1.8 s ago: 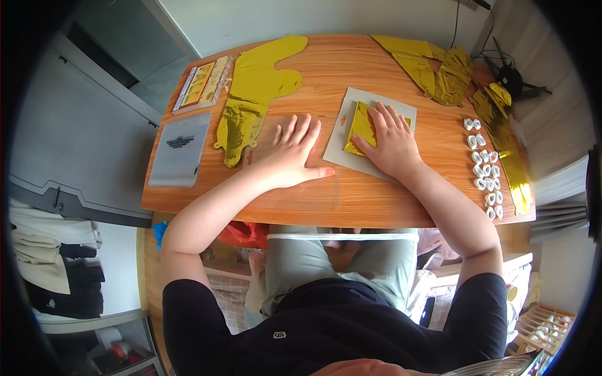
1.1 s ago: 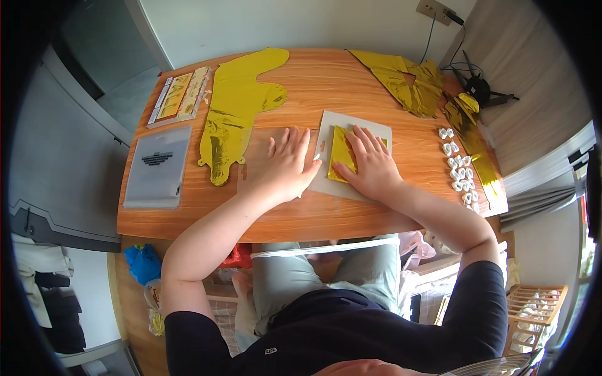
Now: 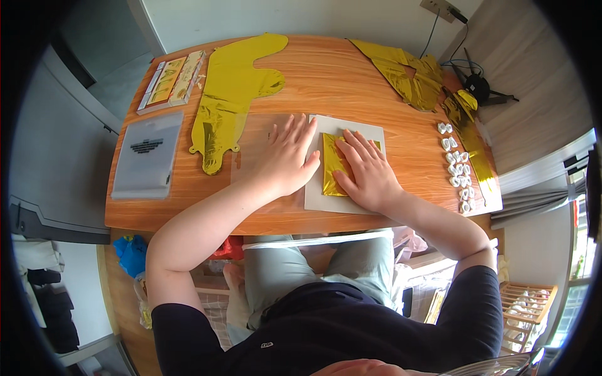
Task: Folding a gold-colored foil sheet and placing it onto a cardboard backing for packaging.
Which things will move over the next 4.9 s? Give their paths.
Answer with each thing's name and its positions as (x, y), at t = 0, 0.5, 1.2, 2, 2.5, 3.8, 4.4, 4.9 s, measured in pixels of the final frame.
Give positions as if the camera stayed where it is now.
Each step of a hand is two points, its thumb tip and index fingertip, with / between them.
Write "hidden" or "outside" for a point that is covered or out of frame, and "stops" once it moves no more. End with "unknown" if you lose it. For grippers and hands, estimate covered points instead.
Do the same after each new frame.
folded gold foil sheet: (351, 166) (334, 161) (327, 168) (312, 170) (303, 169) hidden (310, 194) (302, 199)
grey cardboard backing: (345, 165) (329, 163) (326, 169) (311, 170) (302, 169) hidden (309, 190) (304, 195)
clear plastic bag with warning text: (277, 162) (280, 162) (297, 167) (304, 168) (302, 168) (301, 168) (313, 193) (307, 199)
left hand: (316, 153)/(309, 119) (318, 150)/(304, 112) (326, 183)/(315, 125) (321, 202)/(315, 127) (321, 200)/(328, 136) unknown
right hand: (337, 173)/(341, 140) (326, 166)/(324, 133) (334, 165)/(332, 125) (344, 204)/(334, 160) (339, 198)/(337, 158) (344, 202)/(334, 173) (399, 177)/(400, 172) (476, 145)/(474, 147)

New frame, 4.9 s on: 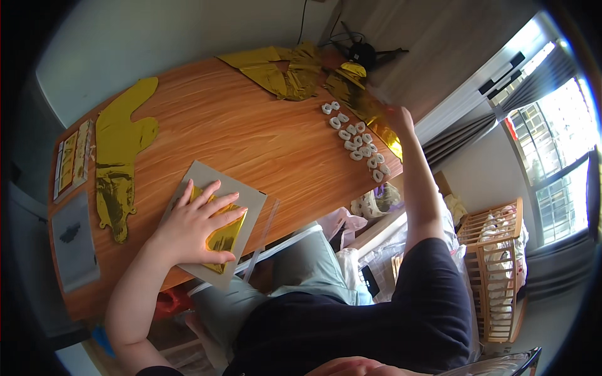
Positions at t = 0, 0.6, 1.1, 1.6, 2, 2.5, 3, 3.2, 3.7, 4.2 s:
folded gold foil sheet: (211, 228) (220, 220) (223, 213) (224, 214) (228, 216) stops
grey cardboard backing: (211, 224) (220, 218) (222, 211) (224, 212) (227, 215) stops
clear plastic bag with warning text: (215, 227) (224, 220) (227, 214) (228, 215) (230, 217) stops
thin clear plastic straw: (378, 95) (386, 95) (304, 207) (278, 195) (260, 202) hidden hidden hidden hidden hidden
left hand: (233, 262)/(240, 210) (234, 263)/(248, 202) (242, 238)/(242, 186) (245, 238)/(243, 184) (248, 237)/(246, 183) unknown
right hand: (383, 111)/(383, 113) (392, 105)/(393, 107) (325, 210)/(325, 204) (305, 203)/(308, 198) (281, 205)/(285, 201) (271, 251)/(262, 232) (255, 274)/(241, 239) (256, 283)/(240, 245) (256, 284)/(242, 241) (259, 286)/(242, 249)

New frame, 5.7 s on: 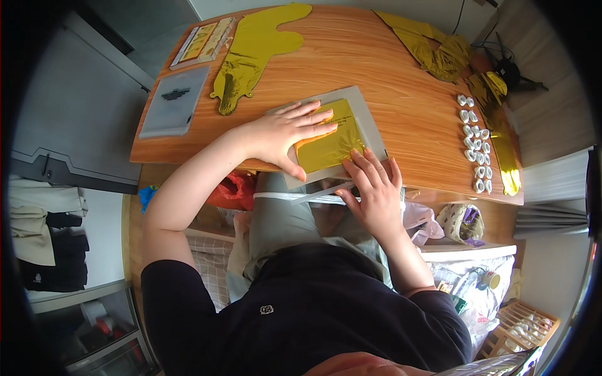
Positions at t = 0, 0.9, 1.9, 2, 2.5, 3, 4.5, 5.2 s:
folded gold foil sheet: (327, 137) (331, 130) (340, 129) (339, 130) (333, 151) (333, 151) (335, 170) (331, 165)
grey cardboard backing: (326, 136) (330, 130) (338, 130) (337, 132) (333, 151) (332, 151) (335, 165) (329, 159)
clear plastic bag with warning text: (328, 142) (334, 137) (340, 137) (339, 138) (333, 154) (332, 155) (335, 166) (330, 159)
left hand: (300, 180)/(333, 127) (280, 172)/(291, 195) (301, 176)/(305, 200) (297, 175)/(304, 198) (273, 193)/(274, 204) (292, 196)/(292, 173) (268, 192)/(271, 175) (336, 206)/(342, 205)
right hand: (338, 189)/(349, 162) (302, 191)/(297, 182) (315, 203)/(312, 193) (340, 199)/(337, 192) (520, 210)/(513, 210) (370, 203)/(376, 187) (376, 211)/(374, 209) (365, 223)/(364, 219)

